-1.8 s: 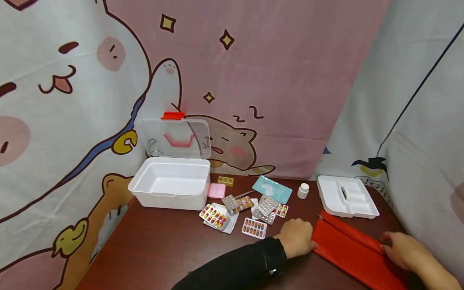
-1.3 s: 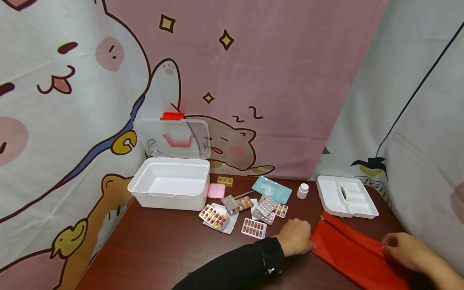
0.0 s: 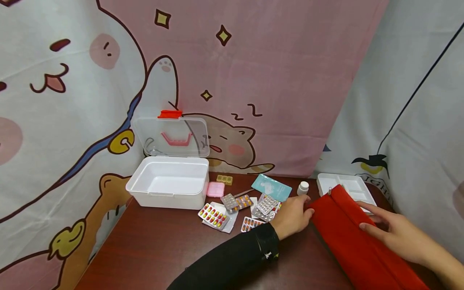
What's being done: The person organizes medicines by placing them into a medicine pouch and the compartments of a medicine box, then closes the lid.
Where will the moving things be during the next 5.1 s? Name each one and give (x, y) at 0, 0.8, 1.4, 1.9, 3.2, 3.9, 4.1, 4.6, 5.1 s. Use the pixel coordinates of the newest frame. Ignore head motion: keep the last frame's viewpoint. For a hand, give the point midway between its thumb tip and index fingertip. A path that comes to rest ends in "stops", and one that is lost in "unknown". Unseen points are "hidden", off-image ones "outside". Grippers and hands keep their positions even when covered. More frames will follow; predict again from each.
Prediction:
red fabric medicine pouch: (359, 242) (339, 237) (331, 234) (330, 239) (321, 227) stops
left hand: (315, 207) (321, 230) (317, 229) (325, 235) (304, 230) (270, 197) (268, 200) (266, 208) (270, 203)
right hand: (362, 216) (340, 216) (329, 212) (328, 213) (335, 210) stops

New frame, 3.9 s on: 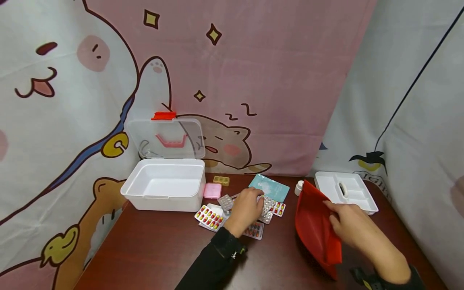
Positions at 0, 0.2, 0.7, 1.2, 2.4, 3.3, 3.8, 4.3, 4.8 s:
silver blister pack of round tablets: (266, 205) (266, 205) (266, 204) (268, 204) (305, 208) (316, 232) (318, 230) (319, 242) (320, 247)
left hand: (267, 197) (265, 201) (264, 208) (267, 203) (304, 205) (315, 233) (318, 229) (320, 235) (319, 237)

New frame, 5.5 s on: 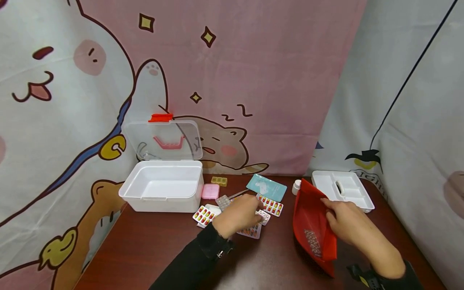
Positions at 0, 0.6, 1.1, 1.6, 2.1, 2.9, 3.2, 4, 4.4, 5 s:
blister pack of orange capsules: (252, 230) (252, 229) (254, 229) (252, 227) (257, 221) (288, 207) (298, 209) (304, 212) (308, 219) (306, 221)
left hand: (265, 217) (252, 232) (251, 233) (250, 228) (258, 219) (287, 204) (296, 207) (310, 211) (311, 220) (313, 222)

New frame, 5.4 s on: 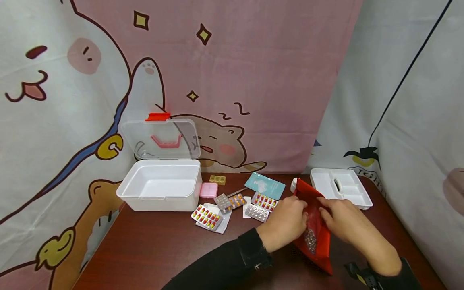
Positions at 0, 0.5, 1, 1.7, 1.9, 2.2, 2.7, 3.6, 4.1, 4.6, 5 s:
silver blister pack of round tablets: (257, 213) (257, 213) (257, 213) (261, 215) (262, 215) (261, 215) (261, 216) (276, 204) (288, 206) (297, 210) (300, 219)
left hand: (309, 214) (289, 194) (273, 203) (259, 213) (259, 214) (259, 214) (260, 214) (278, 202) (291, 201) (299, 206) (304, 211)

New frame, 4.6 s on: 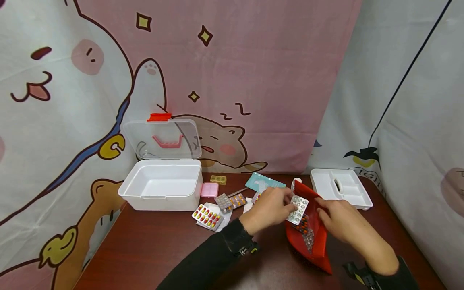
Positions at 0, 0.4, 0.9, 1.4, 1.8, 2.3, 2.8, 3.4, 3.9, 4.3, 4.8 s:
silver blister pack of round tablets: (297, 209) (300, 218) (305, 227) (308, 235) (308, 237) stops
blister pack of red-yellow capsules: (257, 197) (257, 197) (257, 197) (257, 197) (257, 197) (257, 197) (257, 197) (257, 197) (273, 208) (273, 207) (271, 212)
left hand: (299, 206) (304, 211) (305, 225) (307, 231) (306, 230) (305, 217) (281, 207) (267, 202) (273, 204) (272, 206) (270, 212)

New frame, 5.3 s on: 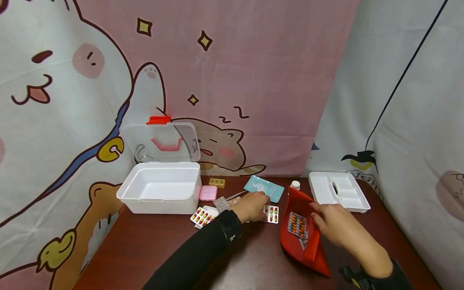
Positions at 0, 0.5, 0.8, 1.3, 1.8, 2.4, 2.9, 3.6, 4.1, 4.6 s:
blister pack of red-yellow capsules: (270, 214) (271, 205) (275, 199) (284, 207) (290, 216) (293, 219) (299, 223) stops
left hand: (270, 215) (270, 206) (274, 200) (287, 205) (293, 213) (295, 216) (300, 218) (303, 220) (301, 215) (288, 208)

